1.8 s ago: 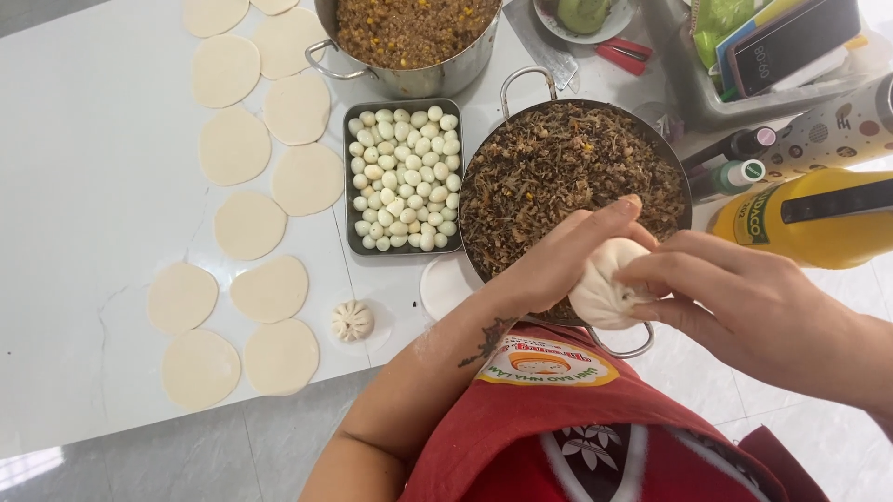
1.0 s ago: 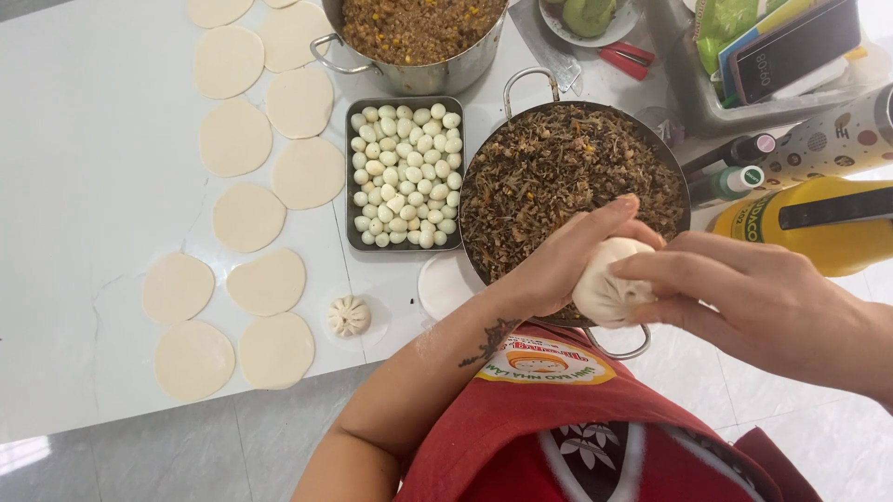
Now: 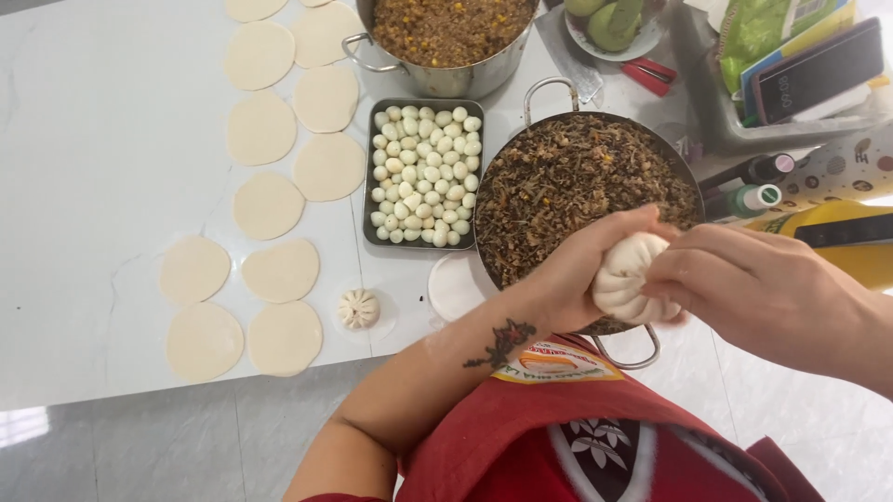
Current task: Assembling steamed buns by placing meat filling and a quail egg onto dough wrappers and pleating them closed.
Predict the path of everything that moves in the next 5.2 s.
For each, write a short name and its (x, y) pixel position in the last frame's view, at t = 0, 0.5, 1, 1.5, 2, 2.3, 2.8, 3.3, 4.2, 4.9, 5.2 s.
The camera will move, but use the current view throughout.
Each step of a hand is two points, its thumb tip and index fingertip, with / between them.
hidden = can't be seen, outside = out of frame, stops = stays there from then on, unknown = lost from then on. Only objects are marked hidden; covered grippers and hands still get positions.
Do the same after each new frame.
pleated white bun: (635, 278) (574, 281) (346, 244) (292, 273) (231, 305) (223, 298) (282, 280) (334, 232) stops
round white paper liner: hidden hidden hidden (453, 282) (460, 280) (352, 245) (341, 235) stops
round dough wrapper: (329, 166) (329, 166) (329, 166) (329, 166) (329, 166) (329, 166) (329, 166) (329, 166) (324, 164) (340, 233) (429, 240)
left hand: (659, 209)/(683, 248) (561, 212)/(592, 250) (297, 206)/(331, 202) (231, 236)/(263, 238) (169, 280)/(198, 275) (161, 275)/(187, 269) (247, 245)/(280, 248) (243, 207)/(284, 207) (211, 268)/(230, 256) (348, 195)/(362, 191) (429, 187)/(446, 184)
right hand: (678, 270)/(662, 280) (563, 293)/(581, 283) (442, 287)/(443, 278) (447, 282)/(463, 279) (450, 266)/(459, 269) (330, 254)/(342, 257) (252, 312)/(238, 243) (316, 251)/(311, 207) (320, 142)/(341, 128) (332, 200)/(334, 172) (610, 205)/(636, 175)

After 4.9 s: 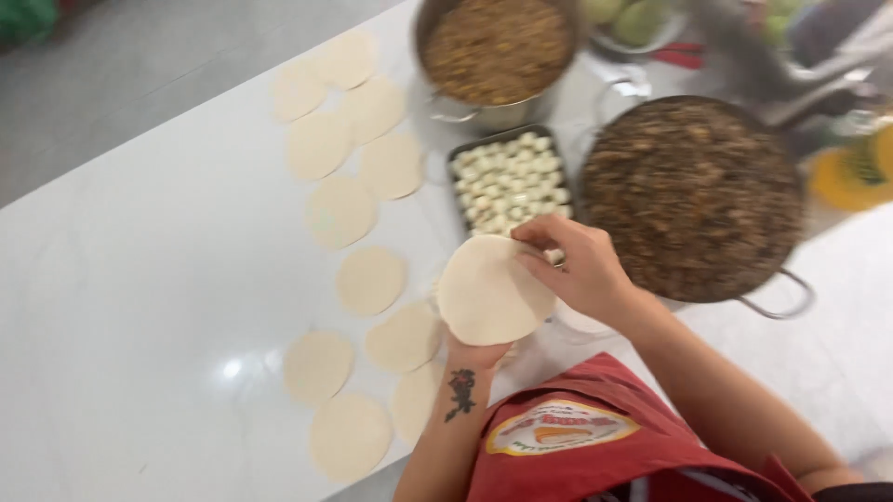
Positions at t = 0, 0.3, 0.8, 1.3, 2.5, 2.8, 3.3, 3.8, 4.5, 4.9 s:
round dough wrapper: (494, 290) (566, 269) (585, 239) (608, 197) (761, 156) (696, 169) (656, 166) (762, 130) (762, 149) (712, 166)
metal spoon: hidden hidden (801, 83) (792, 125) outside (809, 106) (832, 121) (880, 80) (873, 122) (799, 133)
left hand: (479, 253)/(486, 245) (559, 221)/(568, 213) (564, 209)/(574, 201) (630, 139)/(642, 128) (762, 105)/(772, 104) (678, 136)/(695, 114) (639, 135)/(665, 117) (747, 87)/(787, 77) (749, 111)/(787, 95) (714, 121)/(755, 106)
right hand: (523, 258)/(519, 232) (771, 181)/(787, 148) (834, 75)/(824, 80) (800, 101)/(786, 115) outside (847, 99)/(828, 110) (865, 95)/(858, 101) outside outside (844, 112)/(828, 126)

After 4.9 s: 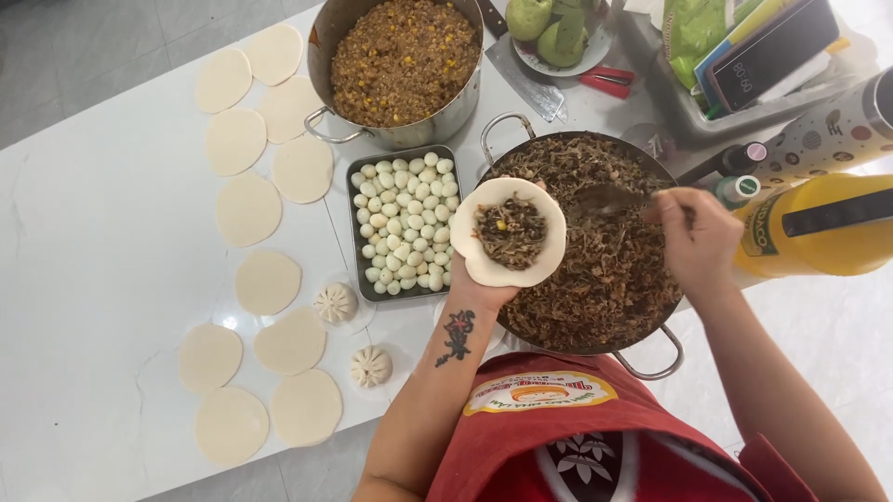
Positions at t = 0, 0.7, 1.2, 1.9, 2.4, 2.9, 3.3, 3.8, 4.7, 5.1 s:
round dough wrapper: (508, 233) (492, 225) (532, 222) (503, 222) (543, 235) (500, 267) (343, 338) (317, 318) (379, 298) (401, 302)
metal spoon: (625, 204) (643, 193) (636, 182) (684, 191) (623, 203) (604, 217) (576, 222) stops
peeled quail egg: hidden hidden hidden hidden hidden hidden hidden hidden (383, 296) (410, 302)
left hand: (505, 189)/(549, 178) (476, 191)/(523, 175) (579, 234)/(572, 187) (513, 198)/(540, 181) (531, 196)/(553, 189) (477, 241)/(504, 225) (320, 361)/(383, 276) (279, 300)/(321, 263) (364, 258)/(384, 262) (366, 263)/(407, 258)
right hand: (670, 188)/(657, 199) (702, 174)/(686, 185) (711, 195)/(685, 204) (740, 168)/(723, 182) (683, 205)/(668, 213) (621, 209)/(619, 215) (466, 226)/(453, 218) (413, 247)/(419, 234) (417, 261)/(419, 250) (428, 280)/(426, 273)

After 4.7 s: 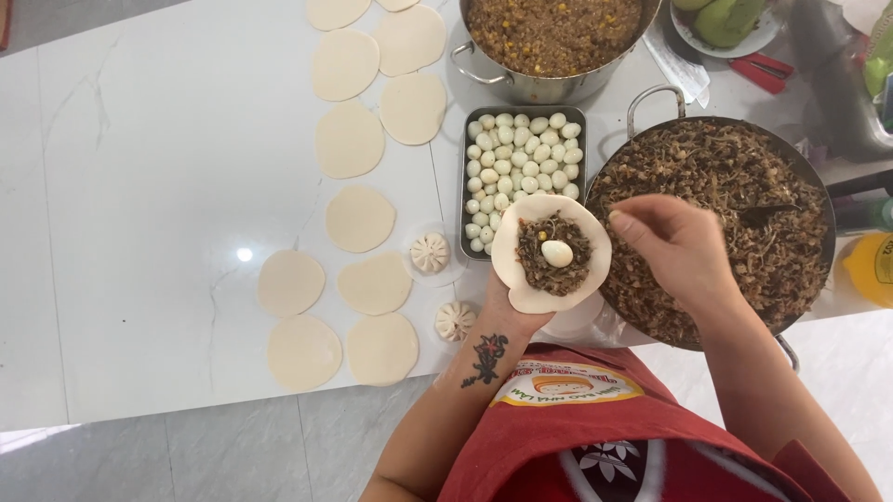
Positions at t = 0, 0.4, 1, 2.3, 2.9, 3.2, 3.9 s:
round dough wrapper: (551, 254) (569, 263) (581, 278) (585, 277) (583, 275) (577, 267) (586, 266)
peeled quail egg: (557, 252) (572, 264) (584, 282) (592, 276) (593, 270) (586, 266) (592, 262)
left hand: (541, 209)/(568, 218) (530, 216)/(580, 219) (547, 229)/(602, 236) (530, 228)/(592, 237) (551, 233)/(595, 232) (562, 240)/(577, 230) (574, 243)/(592, 220)
right hand: (614, 223)/(612, 212) (615, 245)/(613, 237) (623, 254)/(625, 241) (608, 256)/(612, 252) (616, 244)/(627, 241) (605, 252)/(612, 247) (618, 245)/(629, 238)

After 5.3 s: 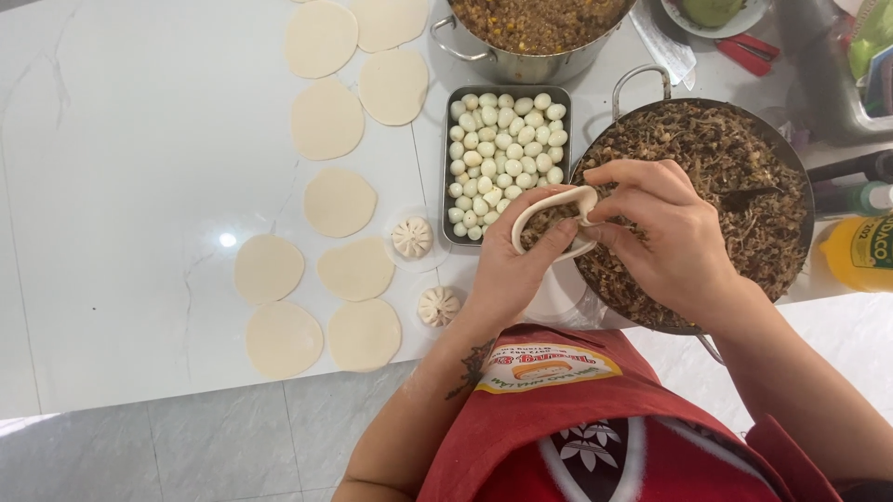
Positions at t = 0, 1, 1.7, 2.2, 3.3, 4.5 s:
round dough wrapper: (555, 224) (566, 219) (563, 204) (566, 205) (553, 190) (549, 168)
left hand: (572, 223)/(571, 193) (571, 216)/(584, 177) (563, 205)/(569, 151) (564, 221)/(571, 156) (544, 202)/(561, 152) (556, 170)/(515, 115)
right hand: (587, 221)/(593, 222) (590, 207)/(591, 215) (585, 203)/(591, 199) (591, 200)/(589, 194) (573, 196)/(573, 191) (575, 180)/(583, 176)

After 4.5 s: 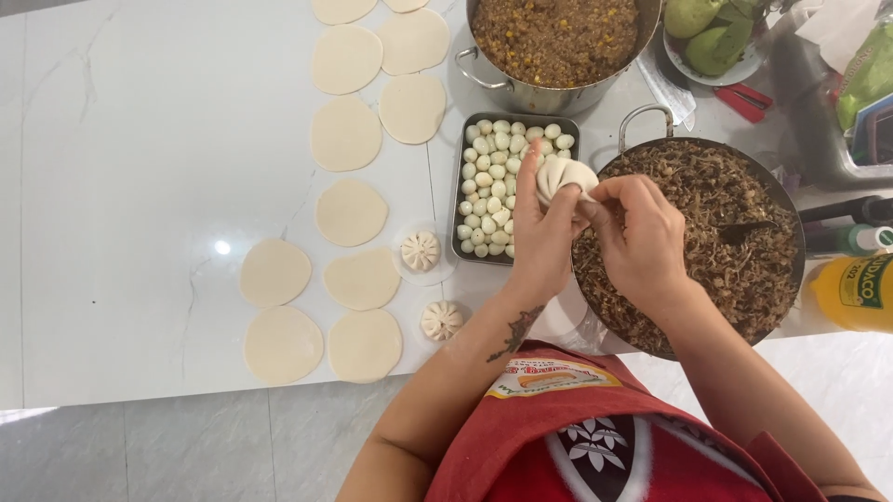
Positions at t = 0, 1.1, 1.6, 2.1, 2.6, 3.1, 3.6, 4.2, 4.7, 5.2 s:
round dough wrapper: (567, 188) (664, 270) (743, 303) (809, 333) (857, 342) (850, 331) (828, 326) (812, 334) (824, 317) (761, 328)
left hand: (575, 189)/(537, 138) (643, 217)/(689, 230) (763, 230)/(791, 287) (844, 263)/(857, 315) (872, 273)/outside (860, 268)/(884, 311) (873, 270)/outside (858, 275)/(868, 317) (842, 258)/(887, 298) (795, 255)/(810, 307)
right hand: (590, 201)/(598, 198) (695, 284)/(702, 274) (785, 317)/(786, 299) (861, 345)/(851, 331) outside outside (848, 341)/(851, 339) (842, 346)/(844, 328) (840, 333)/(856, 322) (791, 343)/(800, 322)

